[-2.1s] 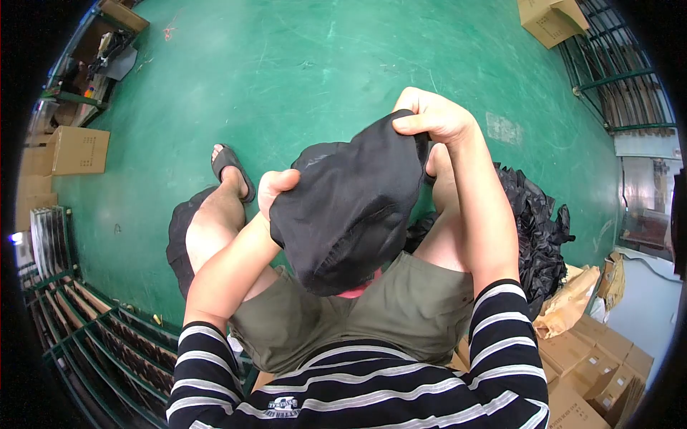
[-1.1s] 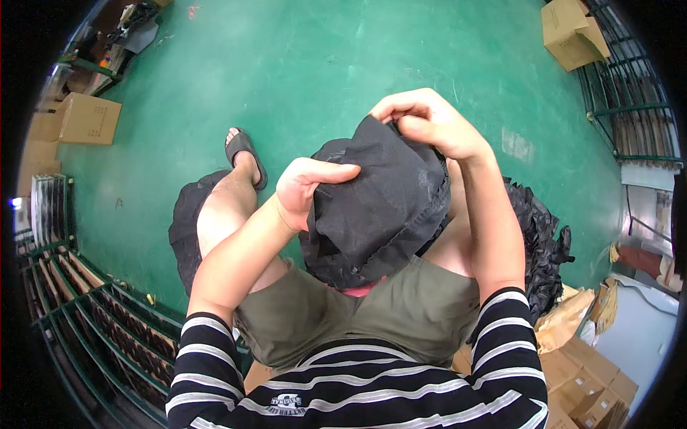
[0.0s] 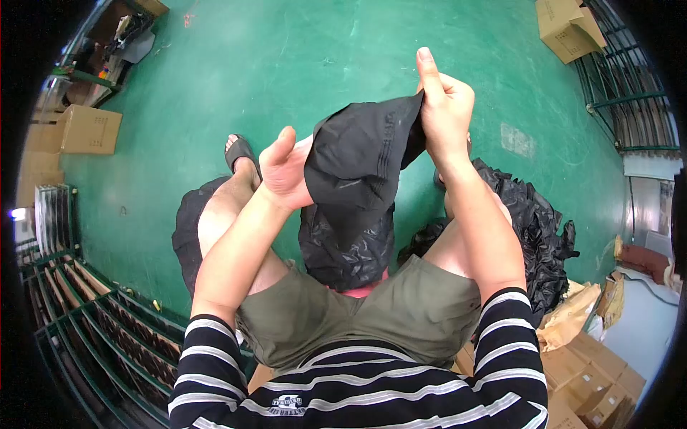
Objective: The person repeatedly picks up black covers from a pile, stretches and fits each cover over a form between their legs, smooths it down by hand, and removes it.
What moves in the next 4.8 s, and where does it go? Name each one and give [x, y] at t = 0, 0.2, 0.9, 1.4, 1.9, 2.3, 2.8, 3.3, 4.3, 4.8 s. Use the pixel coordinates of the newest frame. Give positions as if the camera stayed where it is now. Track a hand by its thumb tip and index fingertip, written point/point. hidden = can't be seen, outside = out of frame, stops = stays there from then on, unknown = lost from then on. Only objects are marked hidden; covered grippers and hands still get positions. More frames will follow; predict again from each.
black fabric cover: [360, 156] [368, 152] [360, 240] [402, 366] [352, 294] [346, 211] [347, 205] [347, 210] stops
left hand: [282, 127]/[365, 124] [290, 156]/[364, 136] [267, 205]/[312, 187] [346, 258]/[331, 299] [299, 260]/[292, 269] [305, 147]/[313, 151] [303, 156]/[313, 166] [290, 188]/[296, 200] [299, 203]/[304, 216] [302, 208]/[312, 217]
right hand: [422, 54]/[431, 103] [435, 50]/[445, 99] [377, 210]/[358, 214] [454, 355]/[482, 319] [398, 267]/[402, 269] [377, 144]/[375, 147] [387, 147]/[388, 156] [399, 179]/[398, 193] [398, 206]/[398, 217] [396, 208]/[387, 220]

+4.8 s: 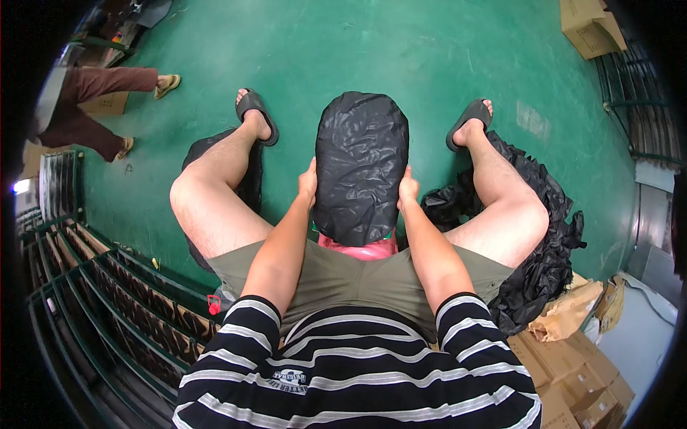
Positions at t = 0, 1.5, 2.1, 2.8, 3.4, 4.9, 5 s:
left hand: [313, 158]/[322, 170] [346, 237]/[344, 227] [346, 236]/[347, 229] [341, 241]/[343, 234] [348, 230]/[342, 222] [327, 143]/[319, 115] [327, 142]/[330, 119]
right hand: [409, 166]/[399, 179] [375, 237]/[376, 230] [372, 239]/[373, 238] [379, 248]/[378, 240] [381, 151]/[406, 142] [542, 142]/[535, 128] [581, 187]/[579, 177]

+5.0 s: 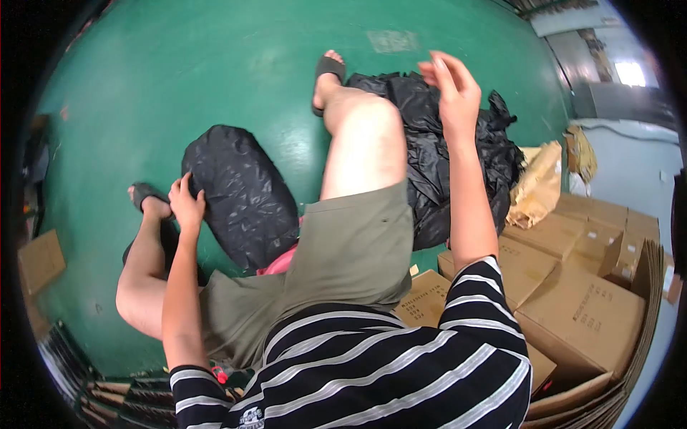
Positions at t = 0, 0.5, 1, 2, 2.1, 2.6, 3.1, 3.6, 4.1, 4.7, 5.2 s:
black fabric cover: hidden hidden [375, 170] [156, 105] [153, 85] [146, 140] [147, 112] [163, 88] [207, 107] [177, 107] [148, 139]
left hand: [199, 193]/[187, 174] [203, 193]/[199, 175] [210, 195]/[202, 175] [150, 99]/[157, 94] [134, 100]/[144, 97] [114, 150]/[127, 122] [128, 127]/[147, 111] [128, 123]/[122, 109] [149, 125]/[190, 107] [166, 121]/[163, 100] [156, 130]/[166, 108]
right hand: [432, 66]/[426, 59] [391, 185]/[392, 187] [385, 161]/[386, 166] [167, 58]/[170, 54] [176, 48]/[184, 38] [164, 80]/[150, 118] [177, 51]/[168, 82] [193, 37]/[190, 43] [183, 133]/[181, 107] [188, 36]/[177, 25] [165, 100]/[126, 77]

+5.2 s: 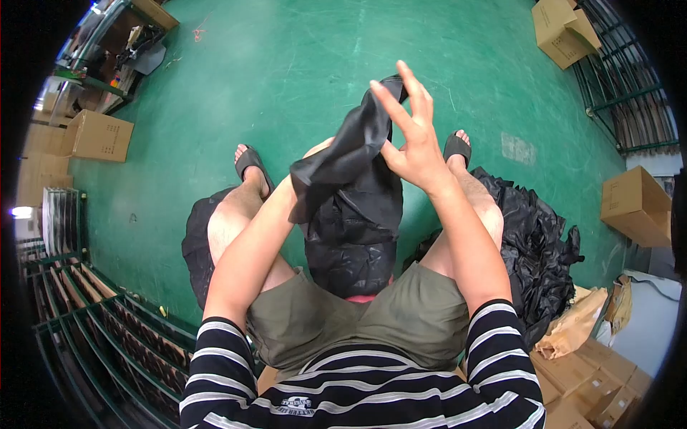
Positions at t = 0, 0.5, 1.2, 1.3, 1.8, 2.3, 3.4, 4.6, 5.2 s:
black fabric cover: [349, 150] [393, 147] [387, 183] [371, 180] [370, 179] [341, 188] [352, 199] [344, 161] [344, 164]
left hand: [355, 146]/[367, 130] [318, 124]/[328, 103] [319, 134]/[332, 147] [293, 126]/[312, 136] [308, 179]/[355, 165] [263, 152]/[314, 142] [324, 149]/[366, 160] [307, 128]/[347, 127] [306, 129]/[351, 132]
right hand: [388, 132]/[376, 86] [437, 112]/[436, 118] [422, 116]/[414, 125] [425, 118]/[413, 124] [407, 105]/[392, 117] [424, 133]/[398, 147] [419, 114]/[376, 131] [546, 288]/[532, 286] [535, 258]/[531, 260]

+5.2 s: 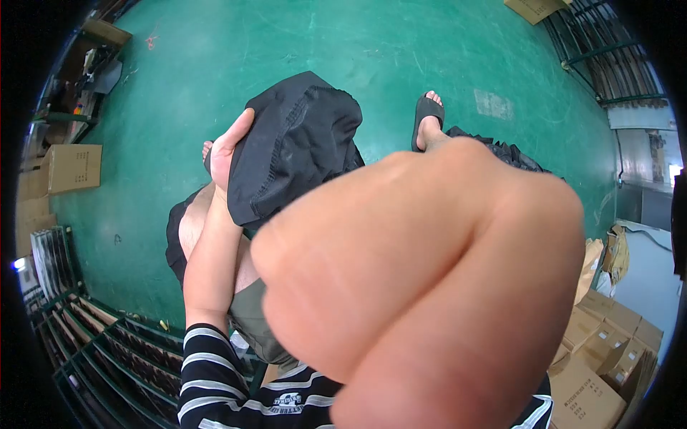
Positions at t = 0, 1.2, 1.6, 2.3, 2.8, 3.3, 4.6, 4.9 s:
black fabric cover: [294, 142] [321, 158] [323, 193] [332, 190] [324, 239] [321, 192] [325, 204] [325, 205]
left hand: [249, 113]/[296, 106] [232, 176]/[307, 146] [268, 166]/[316, 166] [254, 212]/[292, 215] [269, 211]/[288, 215] [277, 135]/[284, 138] [271, 204]/[283, 218] [274, 208]/[285, 223]
right hand: [525, 227]/[520, 228] [353, 57]/[381, 91] [328, 82]/[312, 125] [383, 91]/[382, 101] [352, 183]/[357, 194] [338, 116]/[338, 123] [375, 182]/[377, 198] [373, 187]/[376, 203]

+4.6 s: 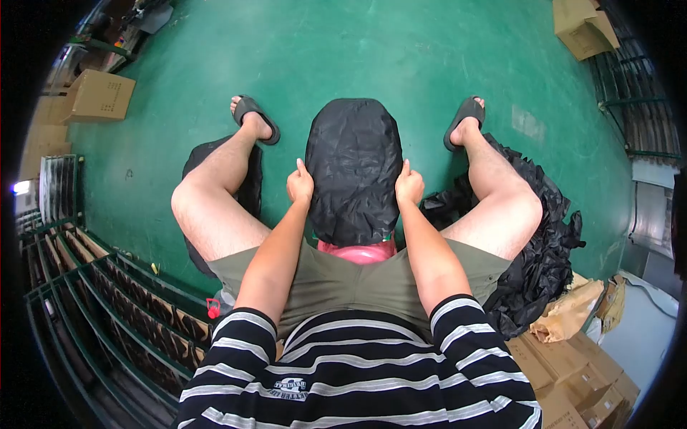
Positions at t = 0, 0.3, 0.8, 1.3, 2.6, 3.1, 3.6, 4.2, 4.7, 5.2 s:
black fabric cover: [353, 172] [353, 172] [354, 170] [355, 150] [355, 149] [354, 144] [355, 149] [355, 152] [356, 150] [368, 149]
oval form layered with black covers: [353, 175] [353, 175] [354, 173] [355, 153] stops
left hand: [299, 159]/[307, 177] [302, 163]/[307, 182] [305, 165]/[314, 184] [311, 153]/[297, 143] [364, 201]/[355, 161] [351, 182]/[328, 151] [352, 199]/[327, 152] [345, 219]/[328, 162] [345, 222]/[328, 163] [348, 221]/[366, 199]
right hand: [406, 162]/[405, 179] [404, 165]/[402, 183] [400, 165]/[399, 186] [401, 150]/[411, 152] [365, 156]/[376, 137] [360, 176]/[378, 147] [362, 196]/[376, 154] [378, 221]/[377, 170] [383, 227]/[377, 173] [559, 211]/[564, 198]

